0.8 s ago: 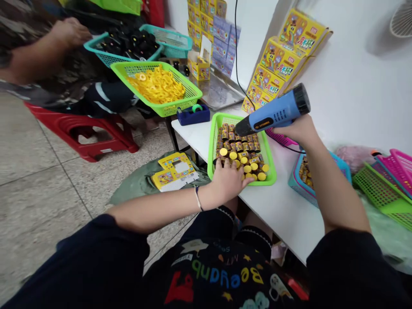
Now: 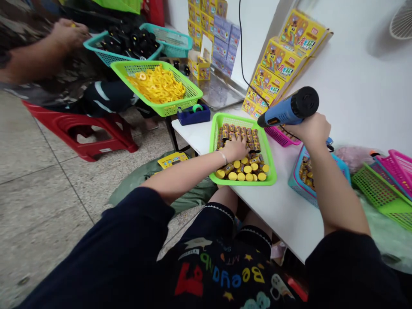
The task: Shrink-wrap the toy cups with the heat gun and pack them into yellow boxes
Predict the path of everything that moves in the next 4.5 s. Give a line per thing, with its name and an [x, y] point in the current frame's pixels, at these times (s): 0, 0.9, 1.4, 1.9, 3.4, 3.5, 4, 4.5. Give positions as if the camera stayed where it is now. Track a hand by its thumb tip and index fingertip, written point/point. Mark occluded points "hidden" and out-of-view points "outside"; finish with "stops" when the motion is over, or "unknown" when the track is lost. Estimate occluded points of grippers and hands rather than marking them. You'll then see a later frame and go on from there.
blue heat gun: [288, 110] [301, 113] [309, 115] [289, 128] [255, 113] [252, 113] [289, 115] [288, 116]
left hand: [250, 149]/[244, 140] [254, 193]/[249, 190] [262, 152]/[262, 147] [228, 140]/[225, 143] [239, 174]/[238, 172] [240, 183]/[237, 185] [242, 143]/[237, 144] [259, 170]/[250, 164]

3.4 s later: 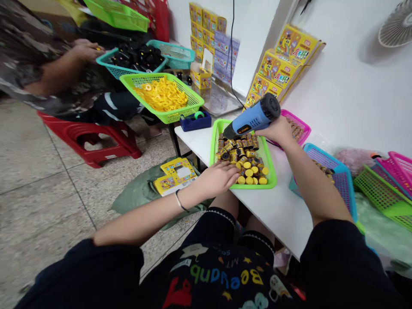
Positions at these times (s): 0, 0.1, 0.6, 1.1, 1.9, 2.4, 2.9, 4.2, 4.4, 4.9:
blue heat gun: [254, 118] [251, 118] [287, 119] [286, 120] [285, 121] [295, 120] [306, 118] [285, 115] [264, 115] [266, 120]
left hand: [239, 176]/[238, 174] [240, 185]/[237, 187] [243, 147]/[238, 147] [260, 173]/[251, 167] [247, 162]/[241, 166] [226, 122]/[223, 125] [257, 140]/[254, 136] [249, 151]/[243, 153] [248, 172]/[241, 169] [223, 161]/[216, 169]
right hand: [254, 132]/[262, 123] [252, 133]/[259, 124] [283, 135]/[296, 128] unknown

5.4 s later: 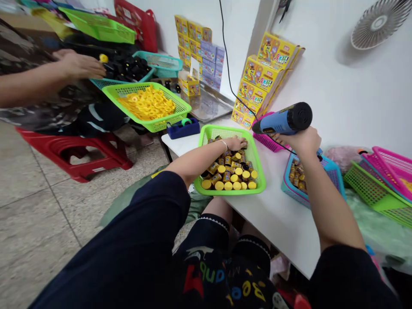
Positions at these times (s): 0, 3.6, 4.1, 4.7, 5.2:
blue heat gun: [283, 121] hidden hidden [274, 142] [279, 134]
batch of yellow and black toy cups: [229, 165] [228, 156] [227, 154] [227, 160] [227, 160]
left hand: [244, 146]/[246, 144] [221, 191]/[223, 184] [208, 185]/[216, 184] [186, 205]/[173, 204] [186, 210]/[174, 209]

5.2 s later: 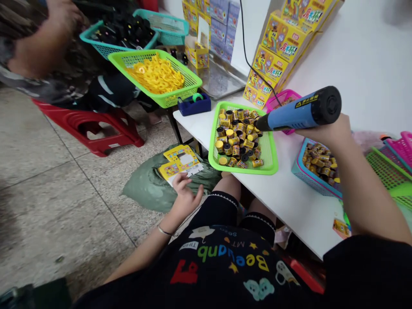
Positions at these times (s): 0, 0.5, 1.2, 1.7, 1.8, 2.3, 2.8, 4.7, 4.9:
blue heat gun: [299, 112] [285, 87] [242, 86] [230, 87] [226, 87] [228, 95] stops
left hand: [201, 184]/[191, 181] [200, 142]/[207, 139] [206, 128]/[207, 127] [206, 128]/[208, 127] [206, 128]/[208, 127] [206, 127]/[208, 125] [211, 128]/[212, 126] [242, 143]/[246, 140] [239, 144]/[241, 142]
right hand: [296, 130]/[305, 115] [298, 80]/[299, 81] [232, 81]/[238, 85] [219, 92]/[224, 96] [221, 93]/[221, 97] [242, 76]/[233, 80] [311, 223]/[318, 220] unknown

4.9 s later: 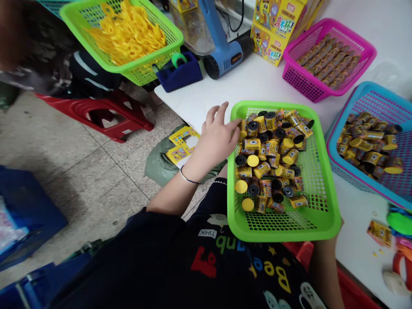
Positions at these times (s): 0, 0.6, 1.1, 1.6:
green plastic basket: hidden hidden [266, 162] [255, 165]
batch of yellow and black toy cups: hidden hidden [262, 151] [251, 160]
left hand: [237, 129]/[242, 124] [226, 146]/[223, 133] [235, 178]/[236, 137] [220, 187]/[220, 143]

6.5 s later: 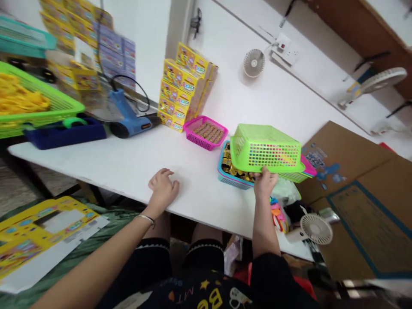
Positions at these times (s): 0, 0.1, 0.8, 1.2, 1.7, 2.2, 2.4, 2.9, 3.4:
green plastic basket: [267, 150] [270, 144] [292, 149] [298, 160] stops
small yellow toy cup: hidden hidden hidden hidden [237, 143] [237, 143] [237, 143] [233, 142] [244, 132]
left hand: [175, 180]/[172, 173] [175, 180]/[173, 172] [176, 182]/[176, 172] [176, 184]/[178, 174] [193, 198]/[192, 188] [191, 194]/[192, 191] [190, 191]/[191, 191] [183, 203]/[190, 197] [185, 201]/[190, 197]
right hand: [264, 165]/[267, 169] [267, 163]/[270, 166] [294, 148]/[298, 140] [269, 137]/[271, 133] unknown

